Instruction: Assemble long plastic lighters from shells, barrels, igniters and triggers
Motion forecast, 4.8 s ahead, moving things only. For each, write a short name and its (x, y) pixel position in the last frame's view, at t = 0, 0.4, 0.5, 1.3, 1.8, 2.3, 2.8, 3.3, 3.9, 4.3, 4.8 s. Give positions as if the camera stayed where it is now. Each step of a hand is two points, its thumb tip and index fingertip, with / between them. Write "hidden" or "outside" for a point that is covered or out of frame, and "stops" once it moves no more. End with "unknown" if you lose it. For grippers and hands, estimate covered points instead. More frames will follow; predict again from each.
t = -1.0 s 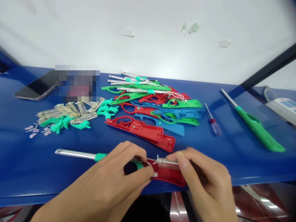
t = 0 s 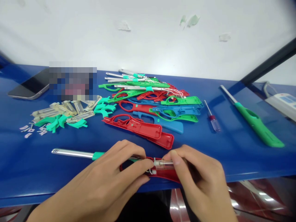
left hand: (139, 172)/(153, 170) (138, 171)/(154, 171) (137, 172)/(153, 171) (135, 170)/(153, 173) (134, 170)/(154, 172) (136, 170)/(153, 173) (135, 172)/(153, 173) (137, 171)/(152, 170) (142, 167)/(151, 165) (142, 170)/(149, 153) (112, 158)/(127, 159)
right hand: (173, 154)/(167, 166) (171, 152)/(167, 163) (169, 152)/(166, 164) (163, 155)/(166, 150) (162, 157)/(171, 169) (161, 157)/(163, 166) (166, 164)/(160, 159) (166, 167)/(155, 163) (165, 169)/(155, 162) stops

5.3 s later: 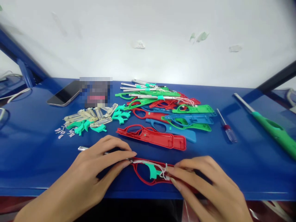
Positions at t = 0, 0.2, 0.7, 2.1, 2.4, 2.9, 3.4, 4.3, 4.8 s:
red lighter body with metal barrel and green trigger: (149, 170) (150, 169) (150, 170) (150, 169) (150, 169) (150, 168) (150, 169) (149, 168) (150, 163)
clear gas tank: hidden hidden hidden (181, 170) (181, 170) (181, 170) (181, 171) (179, 172) (176, 163)
left hand: (127, 157)/(138, 159) (126, 155)/(134, 160) (126, 155)/(137, 159) (116, 158)/(143, 163) (117, 157)/(144, 163) (117, 158)/(145, 165) (116, 155)/(143, 166) (114, 155)/(142, 165) (122, 155)/(139, 157)
right hand: (179, 177)/(168, 171) (178, 175)/(168, 170) (180, 177)/(169, 171) (184, 179)/(160, 169) (184, 177)/(158, 166) (183, 176)/(159, 170) (182, 176)/(159, 170) (176, 182)/(167, 170) (179, 176)/(173, 157)

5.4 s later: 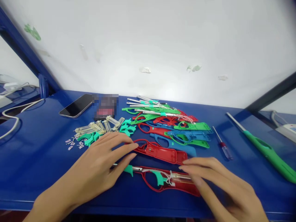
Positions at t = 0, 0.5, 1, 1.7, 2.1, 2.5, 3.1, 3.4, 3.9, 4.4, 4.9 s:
red lighter body with metal barrel and green trigger: (156, 177) (156, 177) (156, 177) (156, 177) (159, 179) (158, 178) (158, 181) (159, 182) (160, 182) (161, 180) (157, 177)
red shell half with green switch: (155, 151) (156, 154) (171, 161) (176, 182) (173, 181) (173, 180) (172, 181) (173, 184) (177, 185) (176, 182) (171, 179)
left hand: (129, 154)/(139, 148) (128, 149)/(134, 144) (129, 156)/(141, 149) (140, 172)/(149, 170) (137, 171)/(148, 171) (137, 171)/(148, 172) (127, 172)/(145, 178) (130, 174)/(148, 172) (138, 175)/(152, 176) (150, 178)/(158, 175) (147, 172)/(155, 174)
right hand: (194, 173)/(183, 170) (172, 163)/(171, 152) (208, 160)/(203, 159) (199, 195)/(201, 179) (193, 192)/(195, 178) (195, 194)/(197, 167) (199, 195)/(185, 181) (194, 190)/(195, 180) (189, 194)/(182, 175) (184, 195)/(176, 179) (176, 188)/(169, 175)

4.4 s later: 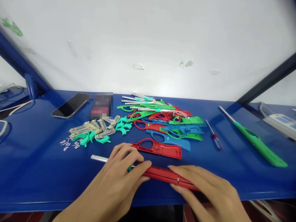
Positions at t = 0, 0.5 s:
left hand: (146, 172)/(154, 169) (142, 167)/(151, 168)
right hand: (177, 184)/(171, 171) (171, 180)/(164, 168)

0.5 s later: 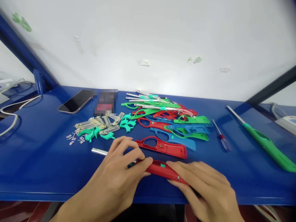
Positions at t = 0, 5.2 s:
red lighter body with metal barrel and green trigger: (157, 168) (145, 174)
red shell half with green switch: (170, 170) (154, 187)
left hand: (147, 164)/(155, 166) (135, 140)/(145, 152)

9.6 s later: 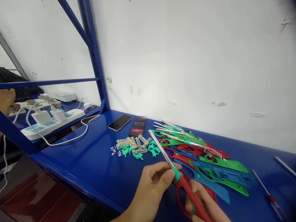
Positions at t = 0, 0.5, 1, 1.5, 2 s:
red lighter body with metal barrel and green trigger: (184, 188) (187, 189) (178, 174) stops
red shell half with green switch: (193, 201) (198, 205) (186, 197) stops
left hand: (180, 169)/(182, 169) (179, 168)/(180, 166) (184, 176)/(181, 154) (194, 197)/(182, 155) (193, 197)/(183, 157)

